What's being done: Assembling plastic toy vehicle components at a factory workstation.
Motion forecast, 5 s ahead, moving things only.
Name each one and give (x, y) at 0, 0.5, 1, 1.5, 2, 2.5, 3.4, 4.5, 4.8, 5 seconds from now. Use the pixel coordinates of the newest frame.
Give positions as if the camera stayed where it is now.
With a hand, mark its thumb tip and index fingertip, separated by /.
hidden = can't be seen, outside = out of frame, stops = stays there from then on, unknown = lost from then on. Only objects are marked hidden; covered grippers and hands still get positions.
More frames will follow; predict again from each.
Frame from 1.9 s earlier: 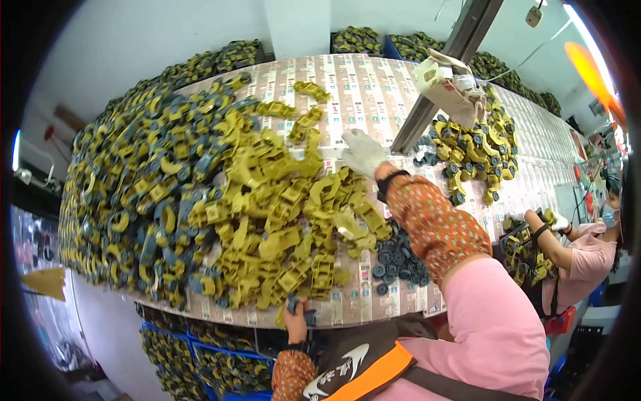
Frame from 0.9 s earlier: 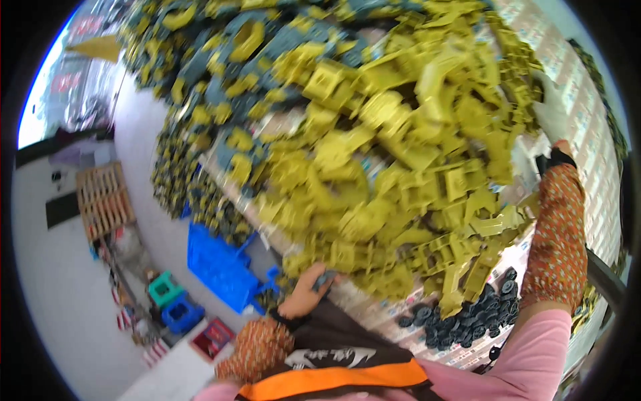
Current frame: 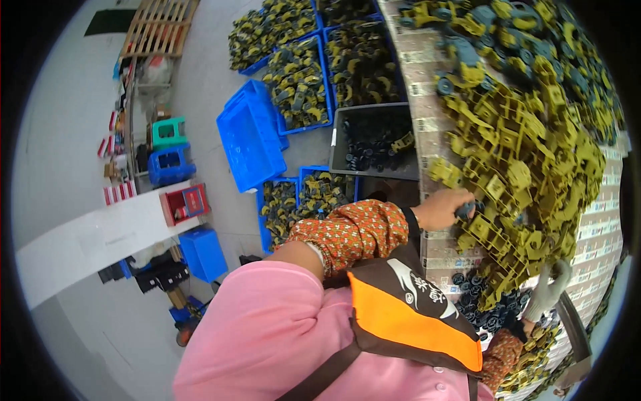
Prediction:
gray-blue toy car top shell: (467, 211) (364, 185) (361, 161) (354, 125) (343, 72) (488, 115) (338, 182) (369, 226) hidden hidden
yellow toy car body: (403, 143) (403, 143) (409, 141) (405, 116) (391, 53) (523, 146) (514, 152) (514, 152) hidden hidden
left hand: (459, 214)/(466, 212) (356, 191)/(359, 184) (388, 153)/(388, 147) (376, 153)/(370, 145) (381, 77)/(363, 66) (493, 138)/(506, 99) (333, 181)/(343, 178) (367, 225)/(371, 219) (387, 266)/(393, 260) (388, 299)/(394, 294)
right hand: (548, 265)/(559, 259) (447, 259)/(447, 243) (435, 251)/(439, 244) (417, 234)/(422, 226) (418, 225)/(425, 216) (429, 291)/(432, 289) (454, 328)/(457, 331) (450, 336)/(454, 338) (450, 332)/(456, 333) (445, 335)/(454, 335)

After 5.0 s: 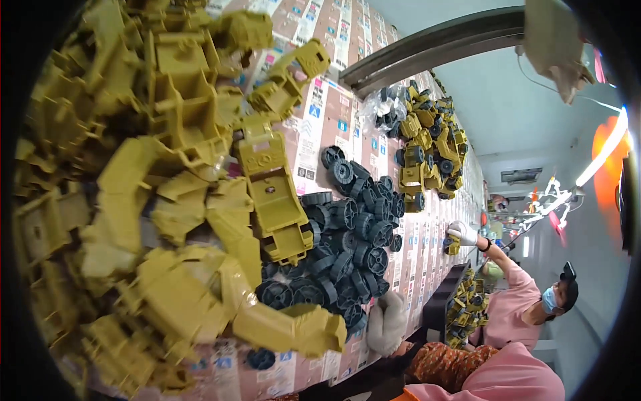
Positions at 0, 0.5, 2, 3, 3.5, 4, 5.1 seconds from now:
left hand: (318, 338)/(311, 332) (362, 310)/(358, 303) (256, 370)/(255, 359) outside outside outside unknown
right hand: (379, 308)/(382, 294) (380, 303)/(383, 285) (376, 303)/(379, 289) (373, 299)/(375, 290) outside outside outside

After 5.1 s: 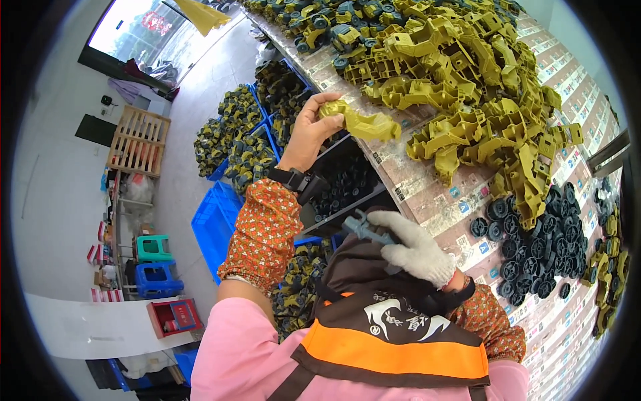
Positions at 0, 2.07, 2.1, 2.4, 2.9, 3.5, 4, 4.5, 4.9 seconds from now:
gray-blue toy car top shell: (369, 232) (391, 236) (391, 236) (402, 247) (407, 254) (393, 216) (397, 213) (369, 242) (374, 249)
yellow toy car body: (361, 121) (351, 259) (351, 260) (354, 262) (350, 250) (364, 264) (365, 247) (363, 250) (367, 256)
left hand: (340, 116)/(338, 96) (341, 264)/(343, 209) (341, 263)/(344, 209) (343, 261)/(349, 211) (334, 244)/(336, 204) (354, 322)/(354, 267) (357, 239)/(373, 223) (357, 237)/(370, 223) (362, 238)/(377, 231)
right hand: (387, 250)/(375, 219) (395, 257)/(404, 228) (397, 256)/(405, 228) (410, 248)/(409, 228) (410, 259)/(411, 237) (389, 234)/(390, 208) (399, 220)/(410, 199) (381, 249)/(388, 220) (377, 263)/(396, 227)

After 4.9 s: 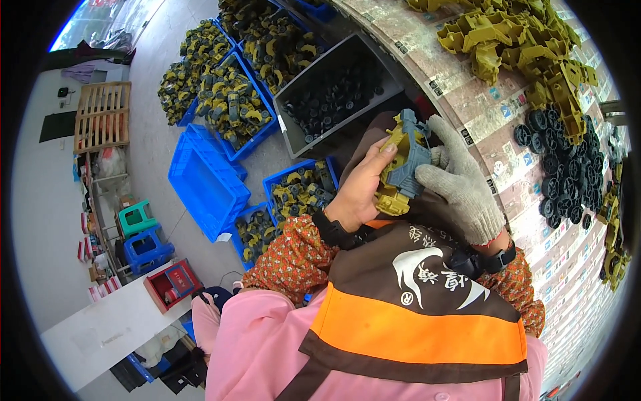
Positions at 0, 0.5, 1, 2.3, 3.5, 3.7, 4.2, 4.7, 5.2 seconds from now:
gray-blue toy car top shell: (411, 155) (413, 156) (417, 158) (431, 166) (448, 178) (443, 178) (452, 175) (461, 152) (445, 147)
yellow toy car body: (393, 168) (393, 181) (393, 195) (407, 175) (405, 172) (406, 174) (392, 163) (403, 138) (413, 185)
right hand: (423, 172)/(430, 129) (420, 179)/(425, 136) (428, 187)/(420, 148) (442, 187)/(448, 140) (455, 200)/(465, 154) (449, 202)/(459, 156) (465, 192)/(471, 156) (470, 168)/(467, 140) (453, 170)/(459, 123)

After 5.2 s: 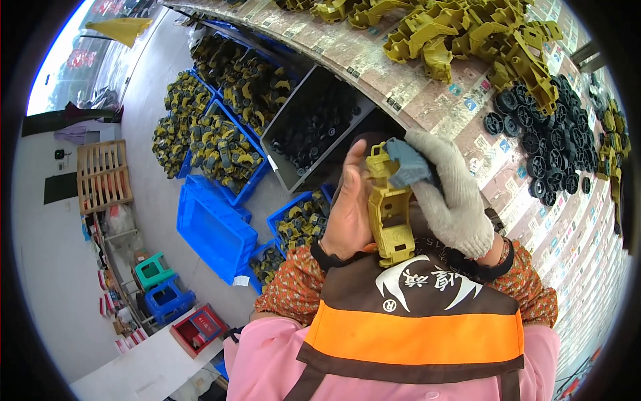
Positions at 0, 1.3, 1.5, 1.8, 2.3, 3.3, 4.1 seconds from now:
gray-blue toy car top shell: (408, 163) (404, 202) (403, 206) (402, 211) (399, 215) (400, 214) (412, 203)
yellow toy car body: (390, 206) (368, 185) (369, 188) (368, 191) (370, 191) (372, 187) (384, 179)
left hand: (353, 169)/(376, 147) (333, 203)/(373, 152) (341, 210)/(375, 152) (334, 211)/(371, 157) (329, 211)/(373, 161) (323, 195)/(374, 155) (346, 172)/(386, 149)
right hand: (423, 183)/(416, 137) (408, 230)/(412, 174) (404, 236)/(411, 177) (402, 244)/(408, 184) (397, 247)/(409, 195) (402, 246)/(412, 190) (409, 230)/(424, 179)

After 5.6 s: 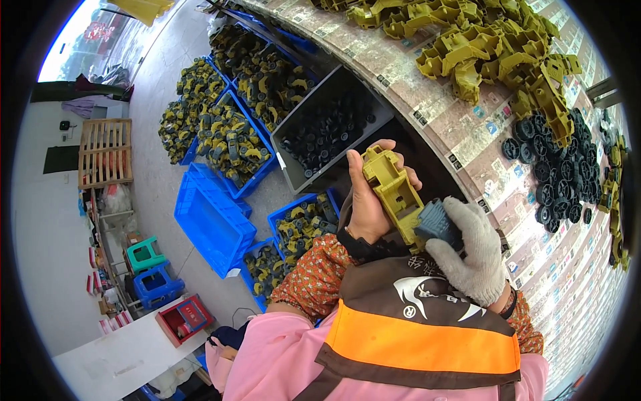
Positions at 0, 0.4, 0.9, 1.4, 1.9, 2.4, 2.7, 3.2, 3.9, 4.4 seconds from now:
gray-blue toy car top shell: (438, 224) (459, 195) (449, 172) (503, 164) (489, 164) (489, 165) (493, 171) (496, 166) (509, 168) (491, 179)
yellow toy car body: (397, 195) (394, 195) (412, 161) (484, 141) (472, 140) (474, 140) (478, 144) (480, 144) (494, 147) (474, 152)
assembled gray and yellow toy car: hidden hidden outside outside outside outside outside (396, 82) (428, 73) (428, 73)
left hand: (343, 151)/(390, 145) (337, 147)/(381, 139) (355, 119)/(402, 113) outside outside outside outside (397, 114)/(392, 103) (402, 102)/(405, 85) (463, 176)/(447, 132)
right hand: (432, 249)/(448, 205) (464, 212)/(470, 182) (426, 215)/(468, 134) (480, 190)/(517, 134) (472, 192)/(502, 136) (475, 193)/(503, 139) (477, 192)/(509, 145) (482, 188)/(510, 140) (492, 190)/(523, 143) (468, 200)/(507, 149)

